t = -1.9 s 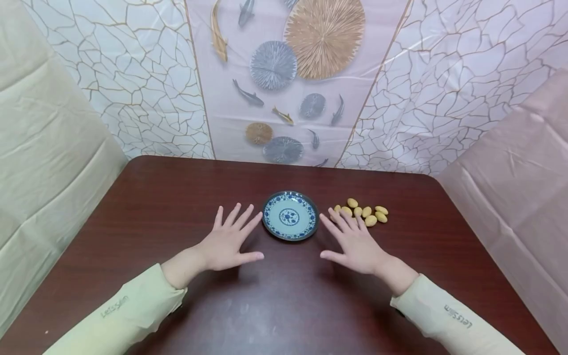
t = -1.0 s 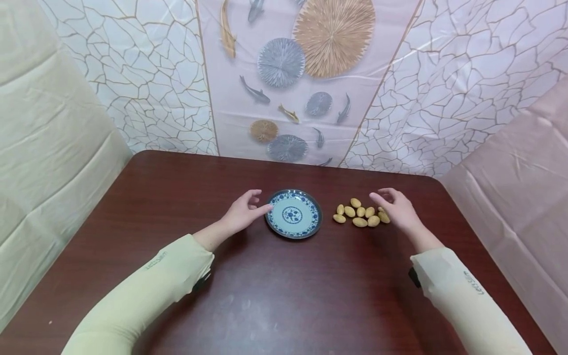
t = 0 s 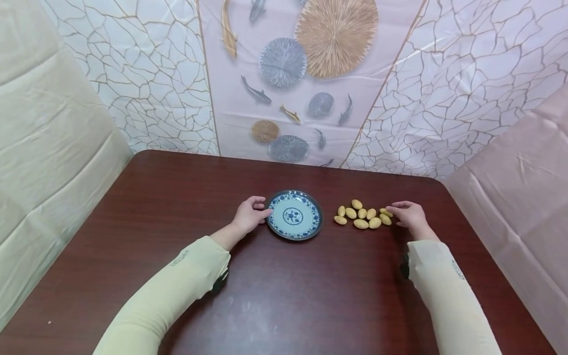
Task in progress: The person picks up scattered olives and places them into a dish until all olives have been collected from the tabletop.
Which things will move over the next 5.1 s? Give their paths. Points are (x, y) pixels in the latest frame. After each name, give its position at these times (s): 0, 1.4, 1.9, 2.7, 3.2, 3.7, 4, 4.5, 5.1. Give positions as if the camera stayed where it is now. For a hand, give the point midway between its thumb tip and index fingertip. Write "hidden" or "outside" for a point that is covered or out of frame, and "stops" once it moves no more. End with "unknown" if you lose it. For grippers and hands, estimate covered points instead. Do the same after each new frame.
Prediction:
yellow olive: (386, 211) (389, 207) (379, 197) (343, 194) (322, 198) (299, 203) (289, 210) (282, 219) (282, 222)
right hand: (392, 206) (391, 206) (385, 195) (349, 192) (329, 195) (306, 202) (295, 208) (287, 216) (290, 217)

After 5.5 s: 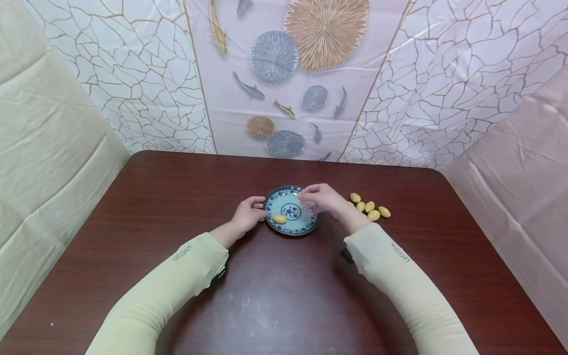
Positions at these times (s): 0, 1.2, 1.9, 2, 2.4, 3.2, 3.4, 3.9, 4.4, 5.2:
yellow olive: (384, 212) (384, 212) (384, 212) (384, 212) (383, 209) (380, 200) (374, 196) (353, 189) (334, 188) (305, 194)
right hand: (304, 197) (385, 195) (387, 207) (386, 207) (386, 206) (386, 197) (380, 194) (358, 186) (341, 183) (311, 191)

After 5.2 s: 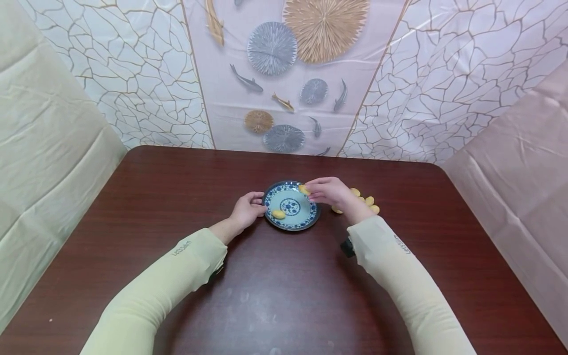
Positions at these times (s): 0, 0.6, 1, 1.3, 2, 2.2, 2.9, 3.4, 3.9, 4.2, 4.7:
yellow olive: (304, 189) (288, 199) (282, 203) (280, 205) stops
right hand: (311, 187) (294, 195) (288, 200) (285, 202) (293, 198) (302, 192) (348, 183) (374, 191) (380, 199) (378, 201) (373, 206)

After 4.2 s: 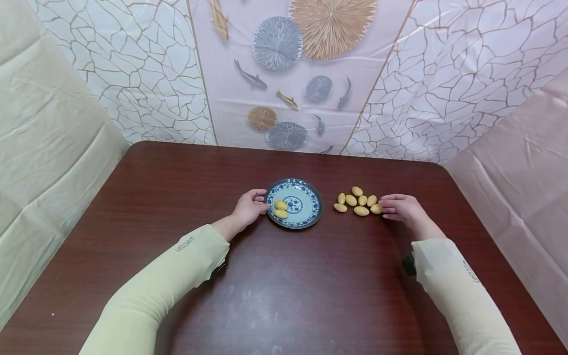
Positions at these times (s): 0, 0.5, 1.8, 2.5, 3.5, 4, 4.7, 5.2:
yellow olive: (376, 209) (375, 209) (373, 201) (353, 194) (319, 199) (302, 207) (292, 213) (293, 215)
right hand: (381, 200) (376, 206) (376, 199) (358, 190) (325, 195) (307, 203) (298, 211) (299, 210)

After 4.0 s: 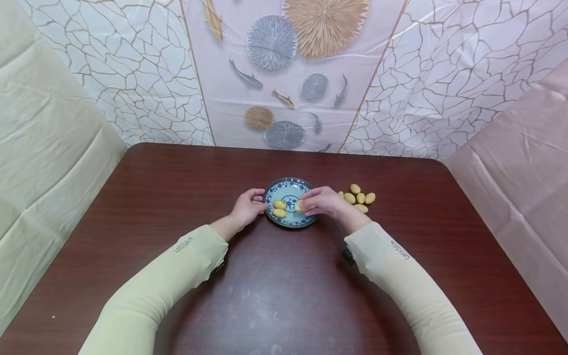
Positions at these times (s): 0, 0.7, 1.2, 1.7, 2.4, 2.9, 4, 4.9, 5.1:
yellow olive: (300, 206) (291, 213) stops
yellow olive: (361, 208) (361, 208) (361, 208) (361, 208) (361, 208) (361, 208) (358, 209) (346, 202) (338, 201)
right hand: (305, 202) (296, 211) (297, 209) (323, 192) (358, 194) (364, 199) (362, 208) (350, 200) (346, 198)

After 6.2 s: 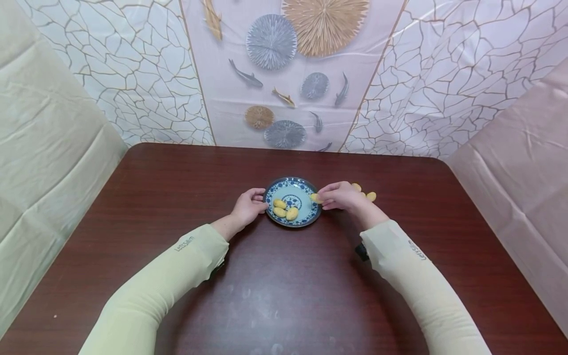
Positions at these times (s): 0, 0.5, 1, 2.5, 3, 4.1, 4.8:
yellow olive: (316, 197) (303, 199) (294, 201) stops
right hand: (322, 196) (309, 197) (302, 200) (333, 181) (356, 177) (374, 191) (373, 194)

